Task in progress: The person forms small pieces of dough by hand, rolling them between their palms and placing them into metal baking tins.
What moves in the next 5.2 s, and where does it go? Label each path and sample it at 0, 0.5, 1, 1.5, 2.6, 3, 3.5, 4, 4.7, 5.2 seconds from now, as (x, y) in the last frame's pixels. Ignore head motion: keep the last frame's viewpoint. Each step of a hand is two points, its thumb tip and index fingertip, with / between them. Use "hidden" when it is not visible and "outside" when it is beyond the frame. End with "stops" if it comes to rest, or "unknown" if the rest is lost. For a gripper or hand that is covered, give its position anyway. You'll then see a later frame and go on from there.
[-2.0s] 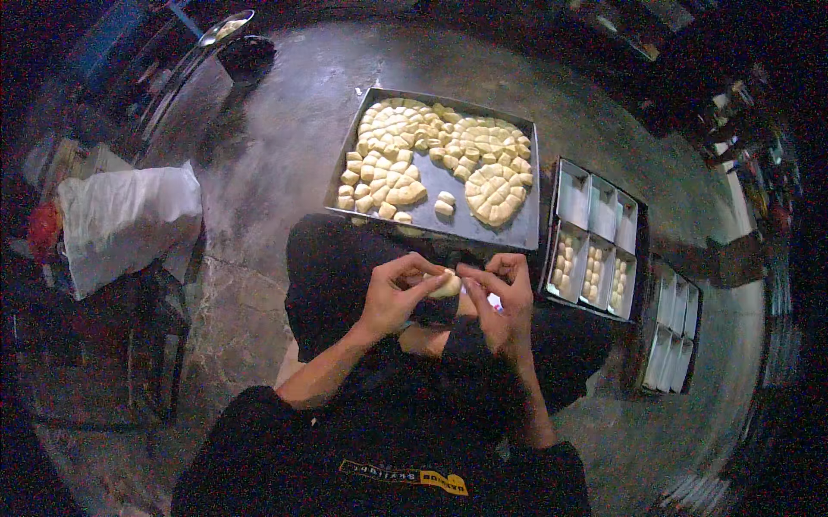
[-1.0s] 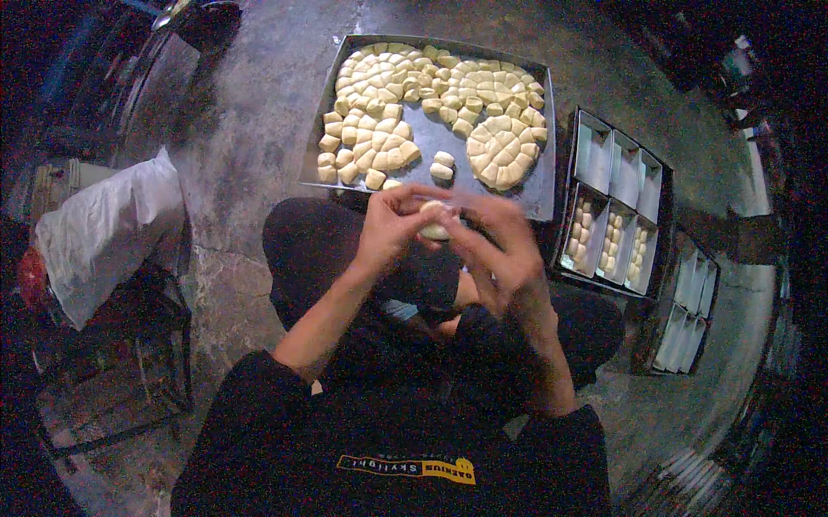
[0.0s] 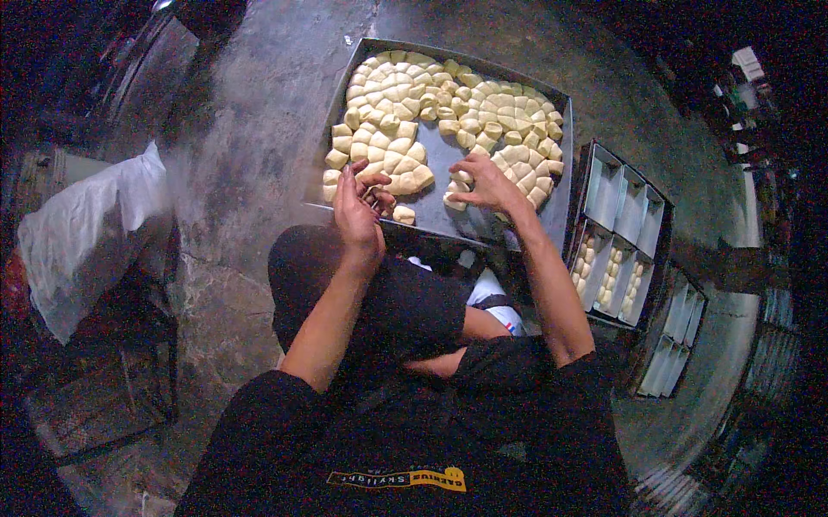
small dough piece: (459, 181) hidden hidden hidden (413, 182) stops
small dough piece: (479, 151) (479, 176) (479, 198) (476, 223) (432, 298) (437, 328) (463, 309) (438, 308) (479, 209) (448, 166)
small dough piece: (404, 215) (404, 215) (404, 215) (404, 215) (404, 215) (404, 215) (404, 215) (404, 215) (404, 215) (410, 238)
left hand: (343, 169)/(364, 162) (371, 186)/(393, 182) (390, 205)/(410, 203) (380, 206)/(400, 203) (431, 277)/(432, 289) (441, 342)/(446, 311) (448, 296)/(462, 292) (445, 305)/(454, 290) (438, 291)/(448, 277) (430, 280)/(442, 272)
right hand: (455, 195)/(452, 169) (460, 222)/(456, 194) (474, 208)/(481, 190) (474, 233)/(476, 219) (433, 321)/(431, 299) (450, 331)/(451, 316) (471, 317)/(473, 298) (454, 316)/(454, 287) (476, 209)/(480, 199) (416, 238)/(417, 223)

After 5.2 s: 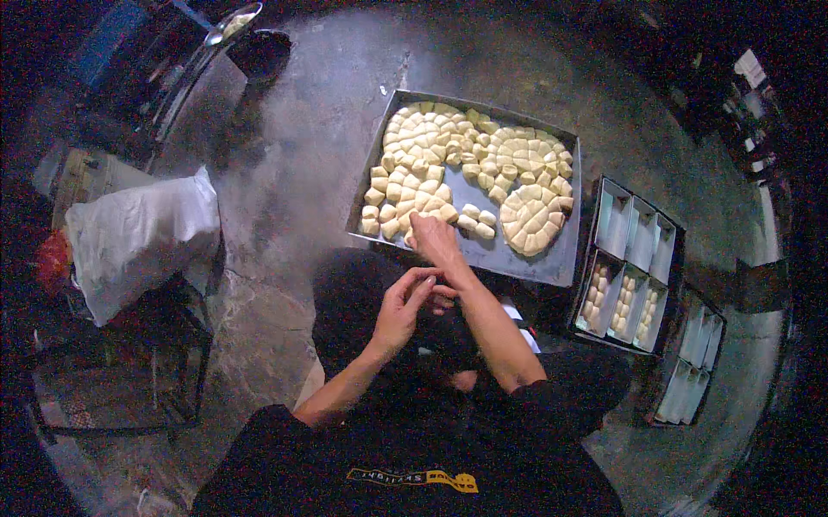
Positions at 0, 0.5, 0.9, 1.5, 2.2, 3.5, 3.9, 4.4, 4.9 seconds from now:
small dough piece: (411, 238) (452, 296) (455, 310) (444, 300) (420, 276) hidden hidden (415, 200) (415, 200)
small dough piece: hidden (406, 168) (406, 168) (406, 168) (406, 168) (406, 168) (401, 159) (462, 241) (457, 275)
left hand: (431, 280)/(443, 272) (435, 283)/(451, 297) (456, 288)/(460, 286) (444, 284)/(448, 286) (444, 291)/(445, 267) (365, 166)/(365, 160) (401, 194)/(388, 161) (452, 217)/(466, 227) (451, 261)/(457, 259)
right hand: (417, 238)/(418, 223) (451, 310)/(455, 295) (454, 327)/(456, 309) (461, 311)/(459, 286) (452, 295)/(450, 279) (416, 192)/(417, 181) (406, 174)/(415, 166) (472, 251)/(474, 223) (462, 298)/(462, 280)

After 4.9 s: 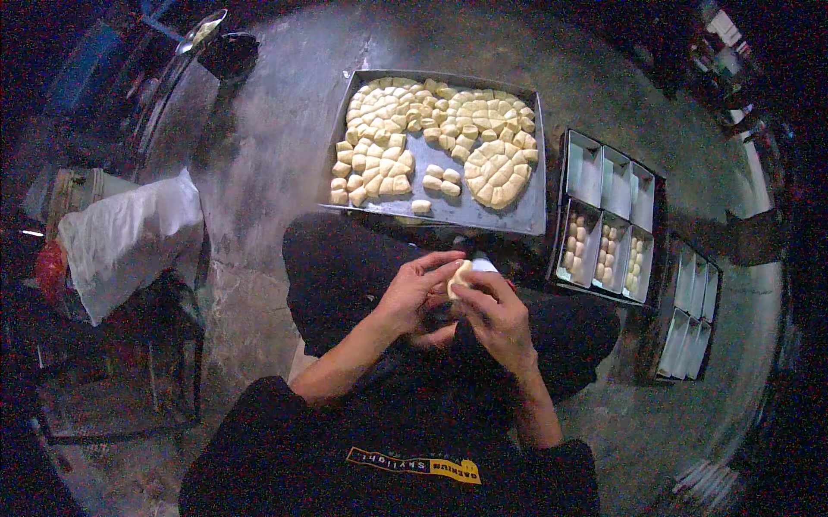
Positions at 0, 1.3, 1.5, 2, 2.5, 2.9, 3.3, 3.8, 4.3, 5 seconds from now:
small dough piece: (459, 279) (440, 298) (422, 280) (429, 180) (419, 203) (419, 195) stops
small dough piece: (461, 153) (461, 153) (461, 153) (461, 153) (461, 153) (457, 149) (468, 148) (472, 154) (476, 236) (443, 279)
left hand: (454, 266)/(459, 264) (450, 303)/(452, 284) (428, 267)/(435, 264) (384, 164)/(382, 155) (372, 151)/(380, 150) (378, 156)/(383, 154) (389, 160)/(394, 160) (458, 145)/(471, 160) (461, 226)/(473, 232) (450, 274)/(455, 268)
right hand: (464, 301)/(464, 284) (446, 302)/(449, 286) (429, 298)/(423, 267) (427, 192)/(415, 182) (424, 208)/(417, 194) (456, 155)/(459, 143) (458, 158)/(462, 153) (475, 153)/(473, 145) (486, 252)/(488, 231) (455, 298)/(459, 287)

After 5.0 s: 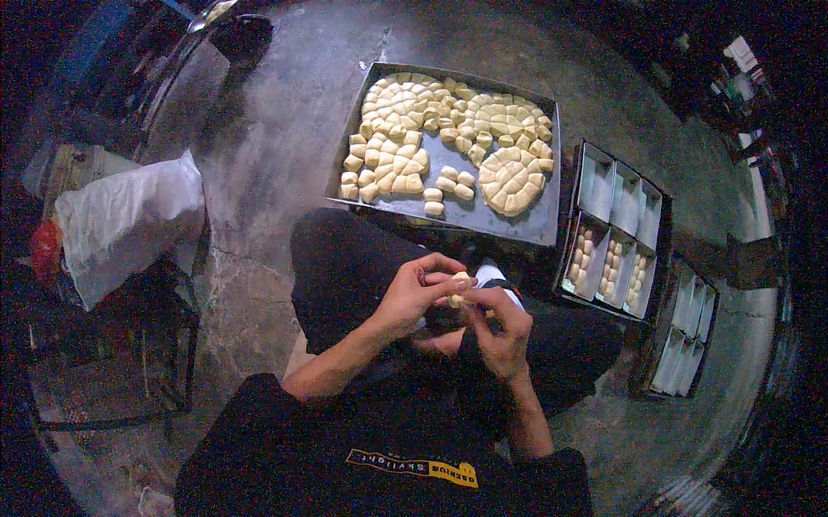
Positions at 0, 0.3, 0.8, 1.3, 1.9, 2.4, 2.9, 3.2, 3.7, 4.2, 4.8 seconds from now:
small dough piece: (459, 288) (465, 301) (479, 300) (458, 295) (457, 203) (453, 210) stops
small dough piece: hidden hidden hidden hidden hidden hidden (472, 137) (531, 135) (549, 213) (539, 269) (455, 287)
left hand: (463, 281)/(468, 276) (468, 309)/(470, 291) (464, 282)/(479, 293) (463, 298)/(465, 284) (438, 193)/(436, 179) (440, 207)/(440, 195) (439, 196)/(435, 175) (448, 178)/(448, 174) (491, 166)/(490, 169) (509, 204)/(504, 211) (452, 270)/(460, 277)
right hand: (467, 306)/(473, 296) (480, 306)/(483, 295) (483, 311)/(486, 296) (463, 314)/(468, 292) (461, 211)/(458, 200) (451, 213)/(448, 197) (483, 138)/(483, 132) (513, 132)/(520, 129) (546, 220)/(557, 205) (537, 268)/(549, 261) (454, 321)/(457, 299)

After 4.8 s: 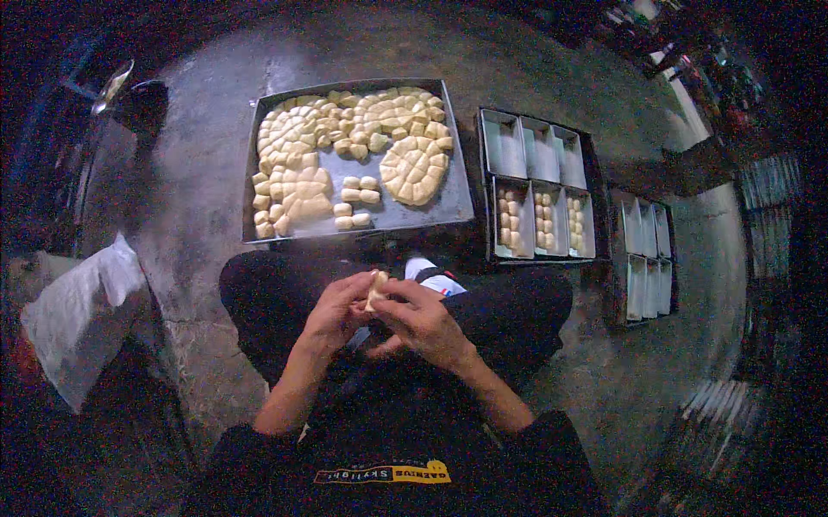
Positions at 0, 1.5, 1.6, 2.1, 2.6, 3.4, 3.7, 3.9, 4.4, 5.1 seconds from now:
small dough piece: (369, 184) (369, 184) (369, 184) (369, 184) (369, 184) (369, 184) (369, 184) (369, 184) (369, 184) (470, 146)
small dough piece: (343, 222) (343, 222) (343, 222) (343, 222) (344, 223) (346, 225) (420, 133) (492, 153) (492, 159) (493, 167)
small dough piece: (343, 209) (343, 209) (343, 209) (343, 209) (344, 212) (347, 215) (420, 126) (494, 141) (494, 146) (493, 154)
small dough piece: (361, 220) (361, 220) (361, 220) (361, 220) (361, 220) (409, 156) (427, 133) (439, 138) (467, 150) (502, 167)
small dough piece: (376, 291) (380, 306) (371, 306) (349, 243) (350, 209) (404, 146) (425, 124) (438, 129) (467, 140) (501, 155)
left hand: (369, 276)/(382, 279) (397, 314)/(393, 284) (385, 306)/(382, 282) (342, 230)/(336, 211) (352, 220)/(349, 205) (322, 195)/(311, 171) (322, 188)/(312, 166) (319, 190)/(309, 169) (322, 189)/(312, 170) (327, 187)/(314, 171)
right hand: (385, 323)/(378, 302) (398, 311)/(396, 301) (388, 306)/(383, 289) (366, 242)/(361, 230) (367, 214)/(360, 199) (349, 228)/(336, 216) (434, 145)/(436, 130) (488, 146)/(499, 139) (492, 151)/(499, 141) (366, 185)/(359, 169)

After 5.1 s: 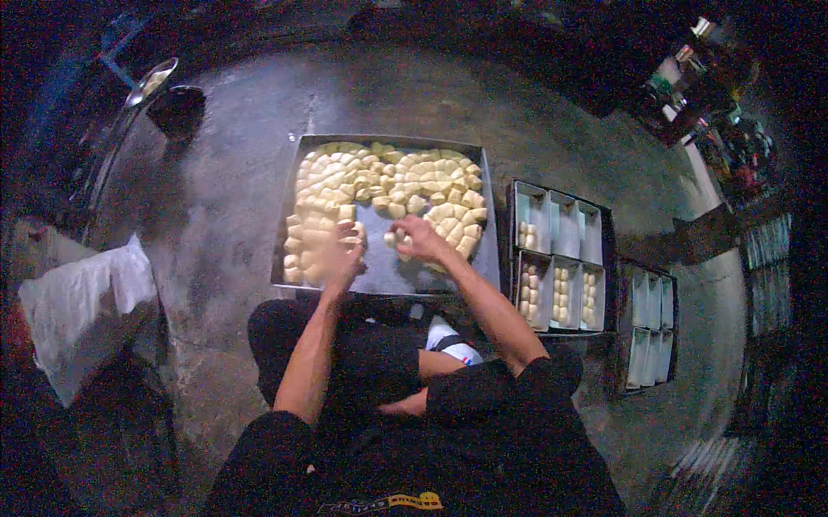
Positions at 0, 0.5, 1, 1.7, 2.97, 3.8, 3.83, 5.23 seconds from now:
small dough piece: (504, 217) (550, 204) hidden hidden (537, 212) stops
pair of shaped dough pieces: (393, 238) (541, 206) (534, 207) (528, 212) stops
small dough piece: (380, 203) (380, 203) (380, 203) (376, 197) (430, 372) (424, 374) (423, 378) (401, 260)
left hand: (368, 242)/(356, 223) (370, 246)/(362, 222) (372, 244)/(369, 221) (358, 235)/(360, 231) (433, 375)/(432, 359) (429, 384)/(433, 359) (434, 393)/(436, 362) (354, 249)/(355, 233)
right hand: (403, 243)/(398, 227) (529, 202)/(540, 195) (533, 193)/(546, 188) (385, 214)/(378, 206) (440, 377)/(442, 366) (433, 382)/(435, 373) (432, 383)/(435, 373) (355, 253)/(363, 251)

